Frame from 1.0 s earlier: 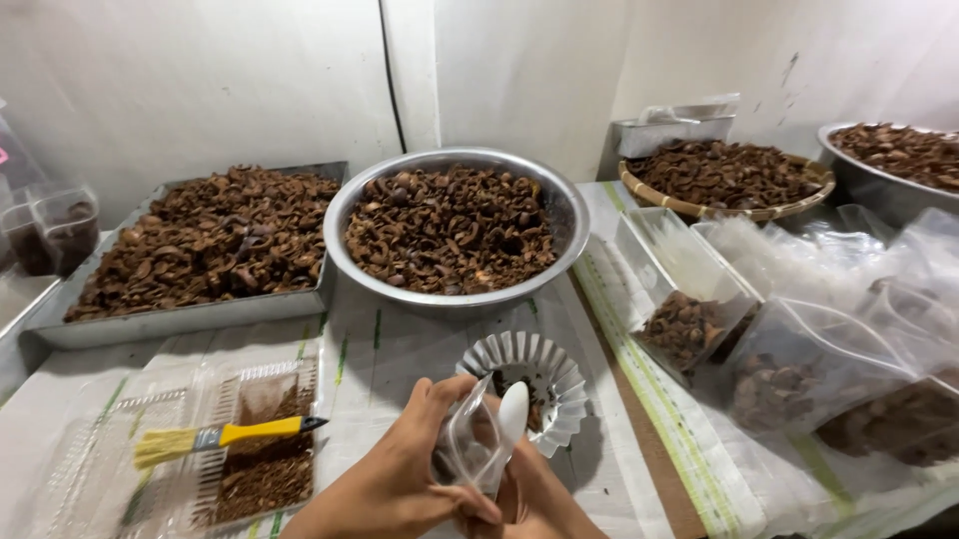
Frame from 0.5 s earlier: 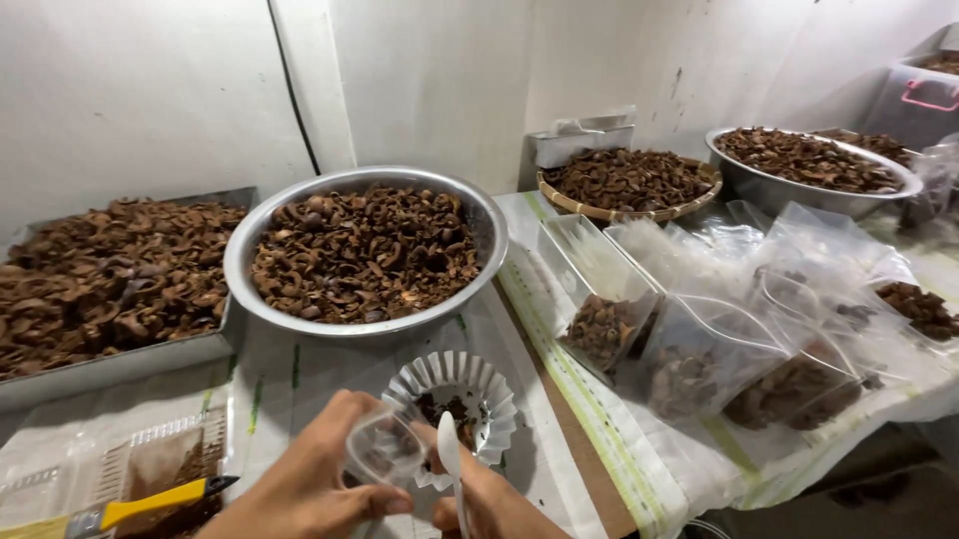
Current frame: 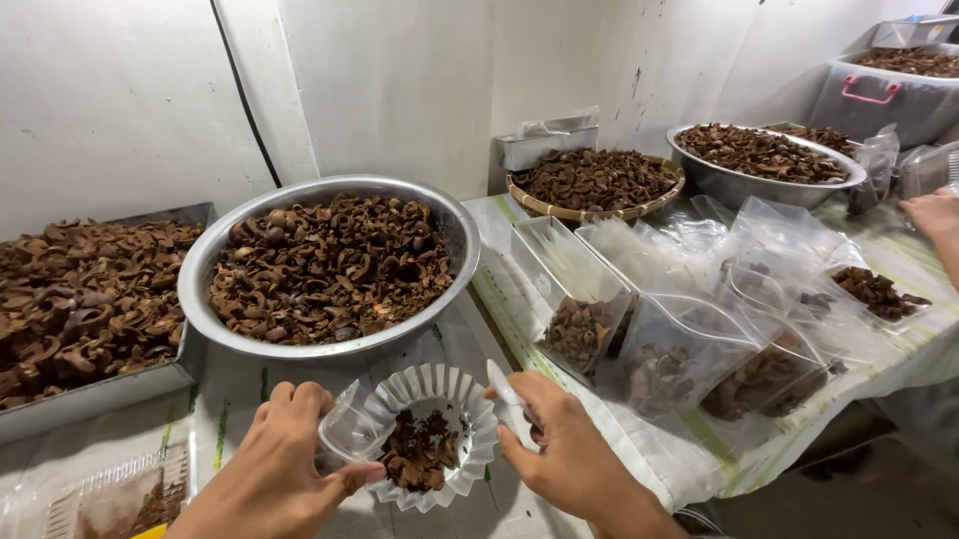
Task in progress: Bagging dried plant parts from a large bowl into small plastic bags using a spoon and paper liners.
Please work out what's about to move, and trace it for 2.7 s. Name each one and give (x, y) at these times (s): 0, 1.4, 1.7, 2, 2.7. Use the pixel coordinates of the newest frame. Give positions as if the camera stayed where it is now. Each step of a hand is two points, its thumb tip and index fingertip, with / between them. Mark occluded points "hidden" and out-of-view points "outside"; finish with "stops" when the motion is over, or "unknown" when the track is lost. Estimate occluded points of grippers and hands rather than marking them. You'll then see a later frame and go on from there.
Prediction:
small clear plastic bag: (352, 430) (386, 454) (381, 448) (380, 444) (321, 418)
white plastic spoon: (509, 401) (468, 394) (448, 401) (446, 418) (439, 394)
fluted cup with dried plant parts: (427, 436) (451, 438) (439, 430) (432, 428) (426, 429)
left hand: (382, 474)/(333, 433) (403, 503)/(361, 454) (405, 487)/(358, 446) (408, 487)/(357, 444) (356, 459)/(308, 417)
right hand: (493, 428)/(481, 403) (507, 406)/(483, 399) (499, 412)/(443, 391) (477, 430)/(436, 408) (484, 397)/(446, 392)

